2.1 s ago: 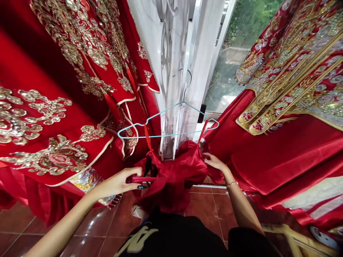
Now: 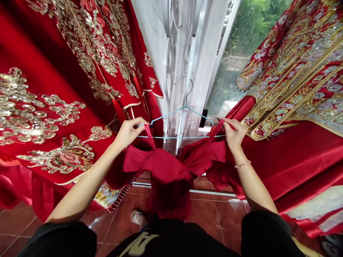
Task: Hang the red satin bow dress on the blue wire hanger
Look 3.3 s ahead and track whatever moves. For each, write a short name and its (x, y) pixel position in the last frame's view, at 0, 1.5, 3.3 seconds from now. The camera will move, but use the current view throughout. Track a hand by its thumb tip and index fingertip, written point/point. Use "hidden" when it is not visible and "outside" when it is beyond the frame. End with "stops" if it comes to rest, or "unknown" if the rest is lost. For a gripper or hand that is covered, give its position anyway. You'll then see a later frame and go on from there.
left hand: (148, 126)/(149, 127) (151, 128)/(152, 129) (174, 113)/(169, 114)
right hand: (223, 121)/(219, 122) (212, 126)/(212, 129) unknown

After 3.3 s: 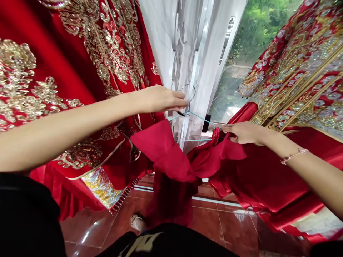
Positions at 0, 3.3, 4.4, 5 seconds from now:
left hand: (178, 117)/(174, 118) (160, 160)/(155, 160) (154, 149)/(152, 148) (169, 121)/(169, 120)

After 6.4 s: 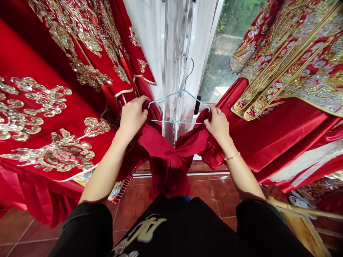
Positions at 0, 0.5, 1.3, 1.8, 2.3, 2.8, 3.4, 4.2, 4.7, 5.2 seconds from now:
red satin bow dress: (171, 157) (172, 159) (174, 157) (174, 155) (174, 154) (175, 153) (174, 157) (181, 177) (169, 173) (172, 172)
left hand: (144, 111)/(150, 101) (148, 115)/(153, 100) (144, 110)/(145, 100) (136, 106)/(139, 95) (140, 105)/(145, 112) (133, 104)/(137, 109) (122, 132)/(130, 133) (152, 172)/(148, 178) (193, 163)/(188, 165) (193, 166)/(189, 166)
right hand: (207, 120)/(209, 106) (210, 121)/(209, 114) (214, 119)/(215, 113) (217, 115)/(216, 114) (216, 115)/(213, 112) (217, 112)/(216, 115) (221, 124)/(221, 132) (209, 155)/(214, 155) (194, 157)/(199, 156) (195, 157)/(199, 156)

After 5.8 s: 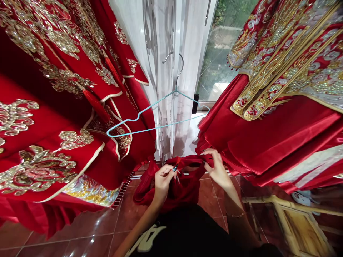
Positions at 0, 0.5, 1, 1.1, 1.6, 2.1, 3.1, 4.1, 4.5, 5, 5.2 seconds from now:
red satin bow dress: (174, 186) (170, 186) (178, 176) (176, 175) (167, 177) (165, 180) (163, 185) (165, 181) (173, 173) (172, 175) (170, 175)
left hand: (175, 167)/(174, 174) (179, 171)/(180, 174) (117, 178)/(114, 165) (110, 170)/(97, 155) (90, 128)/(43, 120) (99, 138)/(55, 123) (102, 115)/(81, 86) (137, 105)/(141, 90) (141, 142)/(138, 129) (149, 177)/(149, 173) (148, 187)/(152, 189)
right hand: (203, 164)/(201, 158) (185, 164)/(181, 159) (228, 125)/(229, 119) (225, 119)/(225, 114) (214, 114)/(212, 109) (204, 123)/(202, 114) (208, 113)/(210, 117) (203, 115)/(203, 121) (214, 132)/(217, 120) (198, 151)/(195, 152) (198, 153)/(197, 159)

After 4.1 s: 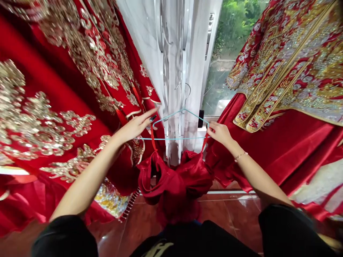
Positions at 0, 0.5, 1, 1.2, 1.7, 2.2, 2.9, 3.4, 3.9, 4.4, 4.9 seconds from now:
red satin bow dress: (174, 186) (181, 179) (180, 183) (178, 184) (179, 184) (177, 184) (179, 183) (179, 180) (180, 176) (181, 172) (172, 171)
left hand: (154, 120)/(157, 109) (155, 149)/(153, 139) (159, 183)/(159, 180) (158, 193)/(161, 197) (154, 190)/(150, 193) (143, 182)/(147, 177) (142, 188)/(146, 178) (137, 179)/(136, 182) (126, 158)/(123, 156) (136, 129)/(134, 127) (138, 126)/(137, 125)
right hand: (208, 128)/(209, 133) (218, 142)/(221, 132) (205, 162)/(202, 163) (205, 164)/(205, 171) (213, 167)/(211, 169) (214, 169)/(211, 169) (216, 165)/(218, 165) (224, 157)/(229, 147) (220, 136)/(239, 118) (213, 134)/(221, 109) (214, 133)/(209, 124)

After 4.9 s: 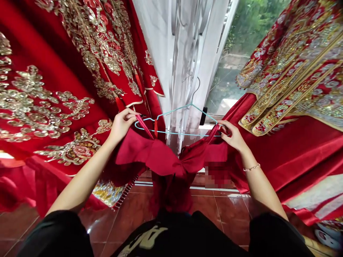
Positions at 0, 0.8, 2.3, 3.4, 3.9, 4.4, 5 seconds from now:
red satin bow dress: (171, 168) (174, 170) (175, 165) (177, 166) (178, 167) (186, 162) (177, 159)
left hand: (139, 117)/(138, 116) (143, 134)/(147, 123) (136, 116)/(134, 123) unknown
right hand: (219, 133)/(214, 123) (223, 138)/(226, 127) (227, 136)/(221, 124) (197, 112)/(192, 110) (199, 112)/(193, 111) (198, 115)/(188, 110) (221, 143)/(212, 137)

